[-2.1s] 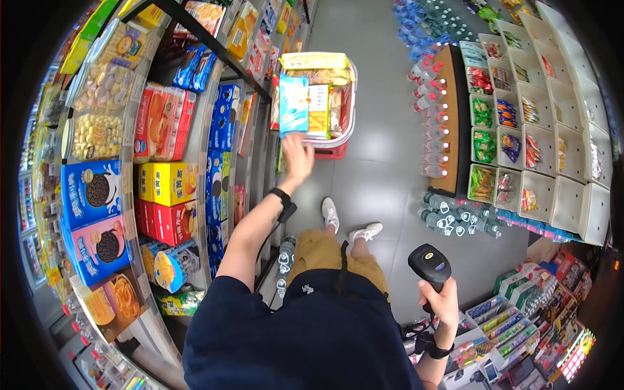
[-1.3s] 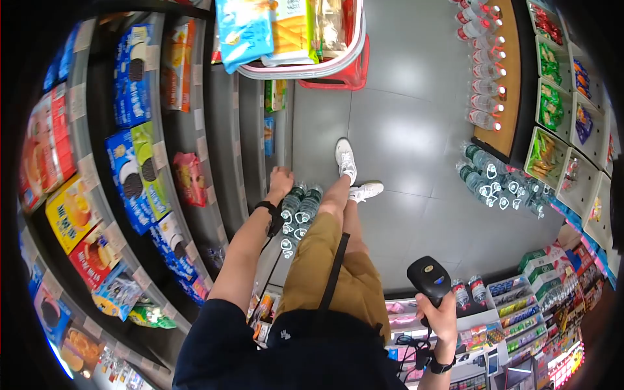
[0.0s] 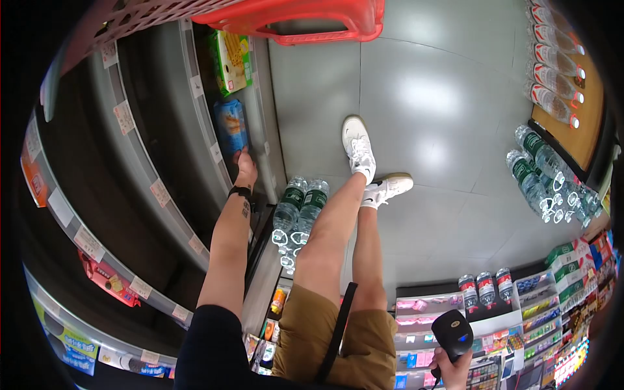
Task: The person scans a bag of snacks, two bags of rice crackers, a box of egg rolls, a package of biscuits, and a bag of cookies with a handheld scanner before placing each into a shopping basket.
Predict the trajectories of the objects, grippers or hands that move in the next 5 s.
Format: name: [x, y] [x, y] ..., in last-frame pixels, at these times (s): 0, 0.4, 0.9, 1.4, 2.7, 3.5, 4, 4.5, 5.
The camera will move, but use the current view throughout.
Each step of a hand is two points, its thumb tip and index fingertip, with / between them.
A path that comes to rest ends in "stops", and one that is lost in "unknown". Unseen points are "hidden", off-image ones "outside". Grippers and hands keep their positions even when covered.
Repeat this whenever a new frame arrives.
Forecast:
black handheld barcode scanner: [453, 336] [450, 337] [444, 345] [440, 366] hidden hidden hidden hidden hidden
long light-blue biscuit package: [232, 128] [233, 127] [230, 128] [238, 143] hidden hidden hidden hidden hidden
left hand: [244, 146]/[242, 147] [240, 143]/[242, 144] [246, 147]/[236, 153] [253, 155]/[249, 164] unknown
right hand: [439, 351]/[440, 346] [436, 352]/[436, 350] [429, 362]/[427, 361] [422, 380]/[423, 378] unknown

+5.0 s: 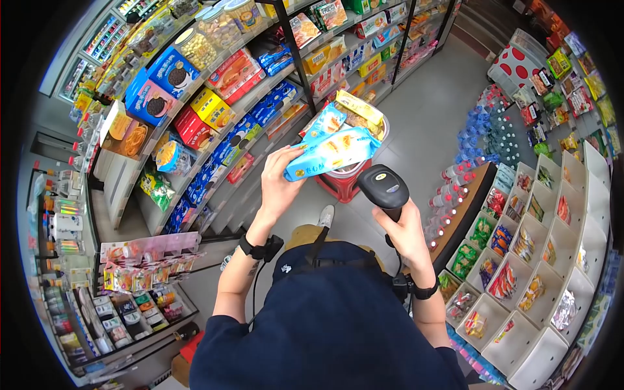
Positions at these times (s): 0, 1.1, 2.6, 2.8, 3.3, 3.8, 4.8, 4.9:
black handheld barcode scanner: [385, 191] [432, 203] [428, 211] [419, 215] [405, 230] [397, 221] [398, 226] [397, 226]
long light-blue biscuit package: [331, 154] [338, 159] [333, 136] stops
left hand: [306, 172]/[301, 152] [329, 171]/[321, 159] [323, 164]/[329, 156] [312, 189]/[314, 181] [264, 224]/[265, 228] [265, 232]/[267, 236] stops
right hand: [378, 211]/[382, 194] [418, 214]/[421, 211] [414, 217]/[416, 218] [409, 221]/[411, 224] [401, 228]/[402, 232] [393, 217]/[393, 222] [394, 222]/[392, 228] [394, 222]/[392, 229]

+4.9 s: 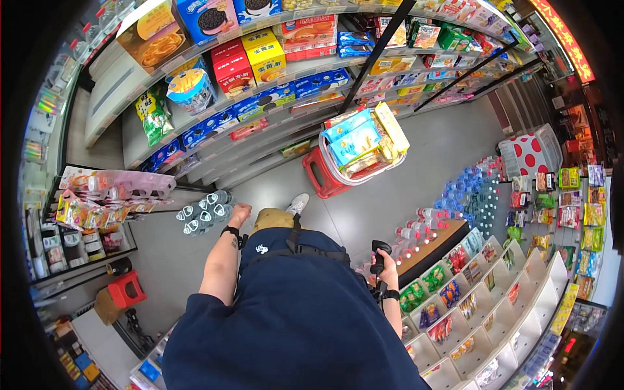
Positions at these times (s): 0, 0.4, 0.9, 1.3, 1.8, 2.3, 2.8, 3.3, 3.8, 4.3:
black handheld barcode scanner: [380, 253] [379, 252] [379, 252] [380, 251] [380, 250] [383, 258] [381, 265] [378, 274] [355, 287] [343, 302]
left hand: [250, 207]/[250, 208] [249, 209]/[248, 210] [250, 209]/[249, 210] [250, 209]/[249, 209] [250, 209]/[250, 210] [249, 203]/[249, 207] [255, 234]/[252, 230] [252, 247]/[249, 242] [235, 271]/[233, 267] [231, 281]/[230, 278]
right hand: [379, 248]/[375, 252] [377, 247]/[373, 251] [376, 248]/[373, 252] [378, 246]/[374, 250] [377, 246]/[374, 250] [380, 255]/[376, 259] [378, 263]/[375, 267] [375, 271]/[372, 275] [350, 285]/[349, 289] [339, 300]/[338, 303]

